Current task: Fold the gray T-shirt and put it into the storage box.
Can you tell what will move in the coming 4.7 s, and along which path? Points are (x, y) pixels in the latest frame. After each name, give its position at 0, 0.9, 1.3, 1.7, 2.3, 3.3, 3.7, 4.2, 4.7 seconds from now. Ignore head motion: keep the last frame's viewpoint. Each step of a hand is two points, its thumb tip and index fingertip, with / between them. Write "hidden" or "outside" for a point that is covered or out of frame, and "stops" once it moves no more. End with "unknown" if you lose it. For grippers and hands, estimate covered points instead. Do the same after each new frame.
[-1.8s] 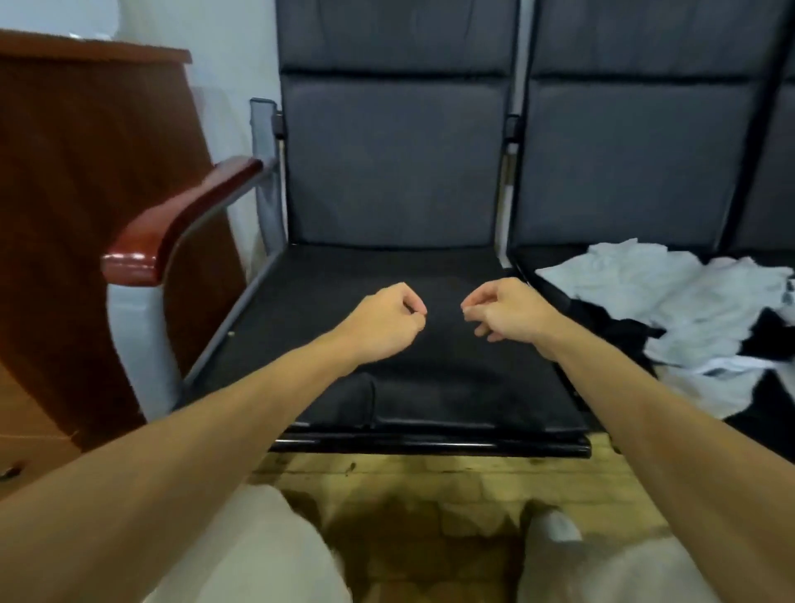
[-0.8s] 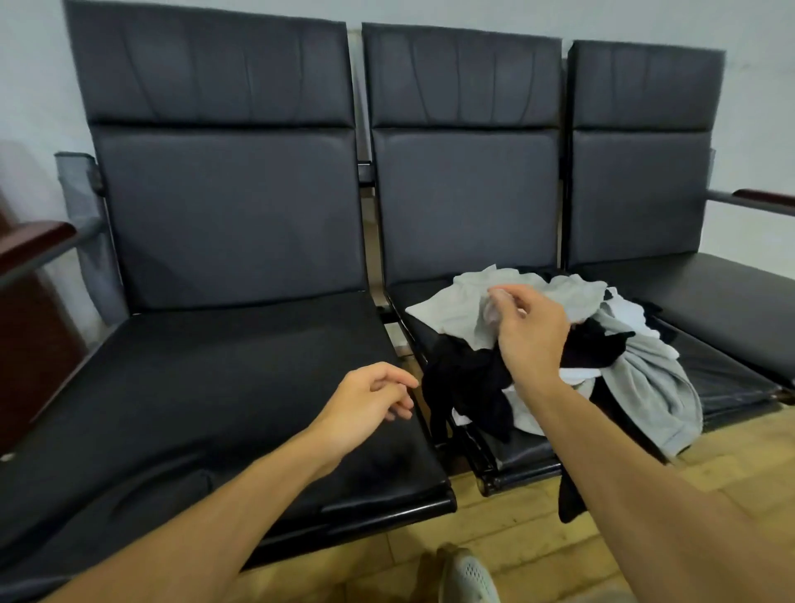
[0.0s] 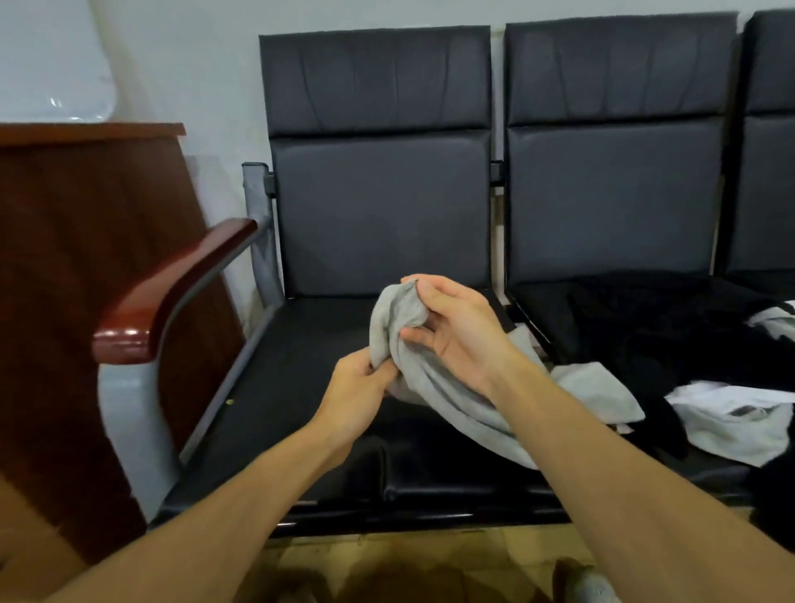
gray sleeveless T-shirt: (450, 393) (436, 439) (462, 415) (466, 405) (445, 392) (419, 424) (431, 450) stops
left hand: (400, 355)/(415, 367) (343, 377)/(361, 349) (446, 451)/(441, 440) (432, 432)/(431, 449) (339, 358)/(355, 364) (353, 383)/(350, 380) (398, 558)/(432, 539) (349, 415)/(340, 423) (356, 415)/(364, 409)
right hand: (417, 283)/(397, 285) (449, 382)/(453, 397) (481, 344)/(476, 338) (499, 454)/(479, 433) (478, 330)/(497, 357) (475, 402)/(493, 417) (491, 442)/(499, 455) (502, 440)/(488, 443) (503, 432)/(489, 443)

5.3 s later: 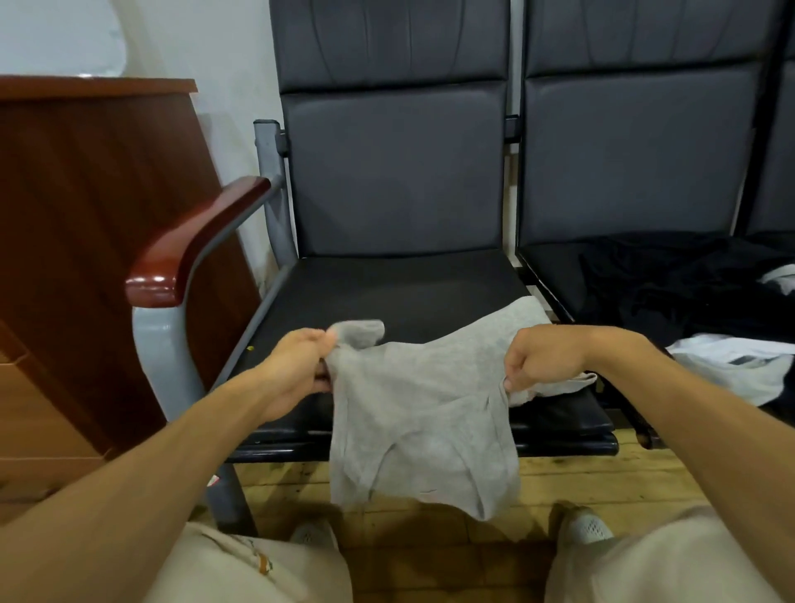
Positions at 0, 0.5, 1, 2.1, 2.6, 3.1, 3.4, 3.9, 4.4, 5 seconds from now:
gray sleeveless T-shirt: (425, 398) (428, 397) (438, 386) (413, 381) (427, 261) (469, 250) (422, 328) (410, 371) (411, 367) (399, 362)
left hand: (336, 337)/(344, 340) (318, 378)/(340, 365) (333, 331)/(333, 350) (313, 314)/(299, 351) (294, 83)/(312, 117) outside (186, 30)/(194, 59) (281, 172)/(281, 214) (312, 233)/(311, 243) (336, 251)/(335, 244)
right hand: (503, 386)/(523, 394) (509, 331)/(489, 345) (510, 303)/(506, 307) (503, 291)/(494, 301) (576, 67)/(544, 49) outside outside (592, 127)/(575, 129) (506, 231)/(502, 236) (460, 259)/(459, 245)

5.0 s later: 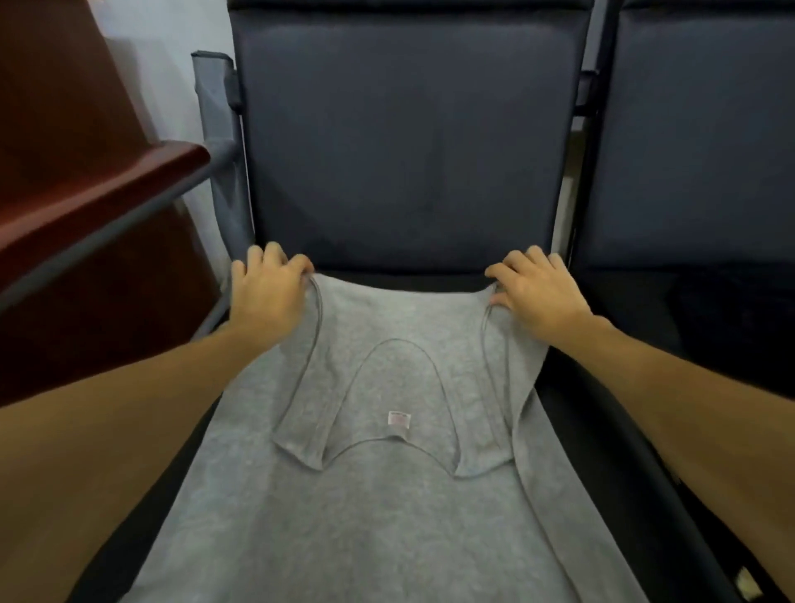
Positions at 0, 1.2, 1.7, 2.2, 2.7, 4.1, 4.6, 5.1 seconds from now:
gray sleeveless T-shirt: (391, 454) (416, 536) (405, 532) (398, 553) (404, 601) (398, 531) (393, 523) (385, 488)
left hand: (304, 272)/(305, 259) (353, 587)/(409, 555) outside/(482, 549) outside/(453, 550) outside (375, 545)/(376, 556) (220, 544)/(253, 528) (183, 470)/(214, 469)
right hand: (494, 294)/(492, 271) (570, 492)/(568, 459) (601, 559)/(572, 488) (564, 553)/(546, 532) outside (531, 573)/outside (588, 504)/(561, 507) (513, 486)/(488, 475)

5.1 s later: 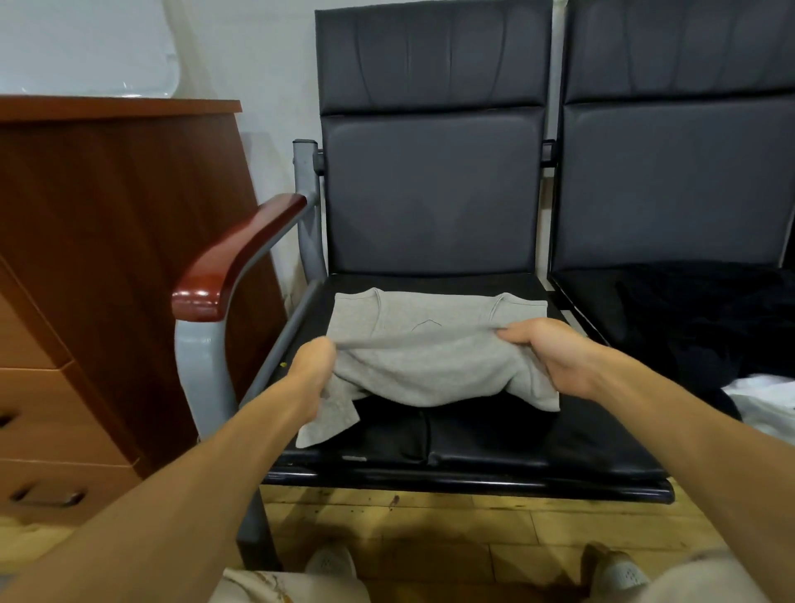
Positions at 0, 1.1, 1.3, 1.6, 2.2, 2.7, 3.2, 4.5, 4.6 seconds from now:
gray sleeveless T-shirt: (432, 354) (422, 362) (423, 363) (434, 386) (446, 365) (440, 358) (444, 365) (438, 392) (438, 392)
left hand: (327, 352)/(338, 358) (304, 360)/(309, 362) (309, 339)/(318, 337) (330, 372)/(339, 380) (315, 287)/(322, 297) (329, 284)/(331, 291) (337, 306)/(330, 283) (343, 381)/(299, 356) (340, 387)/(306, 369)
right hand: (495, 338)/(484, 342) (526, 299)/(528, 307) (528, 309)/(521, 314) (531, 408)/(535, 417) (567, 288)/(559, 292) (530, 285)/(528, 289) (524, 308)/(516, 290) (456, 372)/(467, 377) (446, 370)/(458, 377)

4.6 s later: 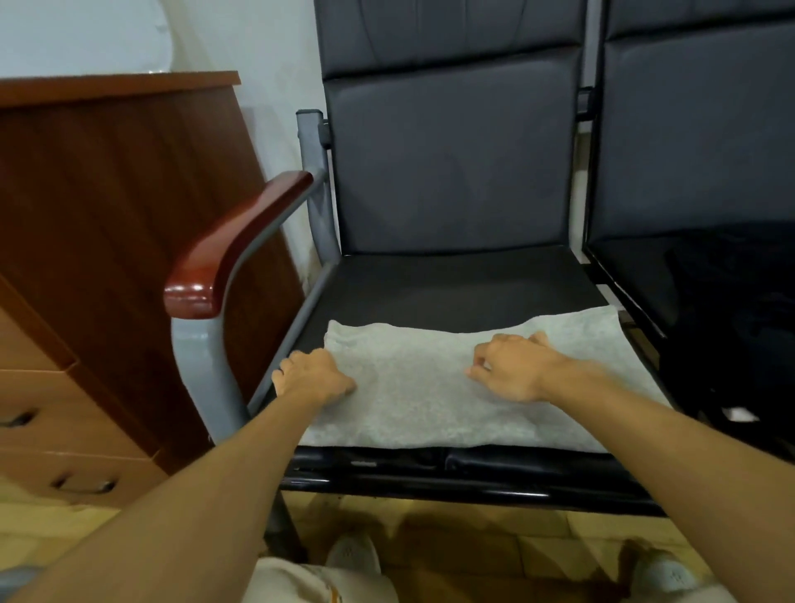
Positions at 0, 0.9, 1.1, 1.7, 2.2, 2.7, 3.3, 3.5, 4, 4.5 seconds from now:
gray sleeveless T-shirt: (457, 385) (572, 379) (586, 389) (585, 381) (576, 380) (564, 391) (510, 417) (511, 418) (503, 399) (347, 374)
left hand: (351, 381)/(316, 361) (518, 282)/(530, 289) (608, 313)/(613, 327) (556, 391)/(546, 368) (509, 382)/(525, 386) (495, 428)/(499, 431) (428, 369)/(400, 375) (453, 384)/(414, 371) (450, 344)/(436, 350) (297, 280)/(287, 255)
right hand: (465, 362)/(479, 369) (663, 317)/(651, 313) (694, 326)/(692, 344) (668, 350)/(659, 354) (609, 406)/(594, 393) (623, 392)/(604, 402) (565, 381)/(591, 394) (556, 398)/(580, 388) (522, 360)/(525, 361) (418, 315)/(413, 302)

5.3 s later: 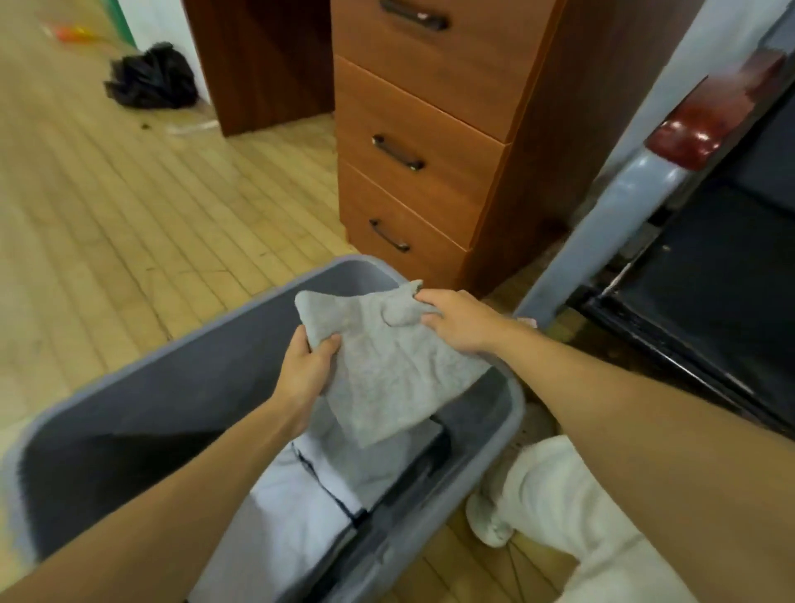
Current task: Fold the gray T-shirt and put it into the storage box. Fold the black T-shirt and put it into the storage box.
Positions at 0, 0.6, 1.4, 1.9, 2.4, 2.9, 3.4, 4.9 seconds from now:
gray sleeveless T-shirt: (385, 361) (379, 448) hidden hidden hidden hidden hidden hidden
left hand: (334, 330)/(332, 320) (393, 372)/(399, 363) outside outside outside outside outside outside
right hand: (423, 312)/(412, 290) (474, 358)/(473, 362) outside outside outside outside outside outside

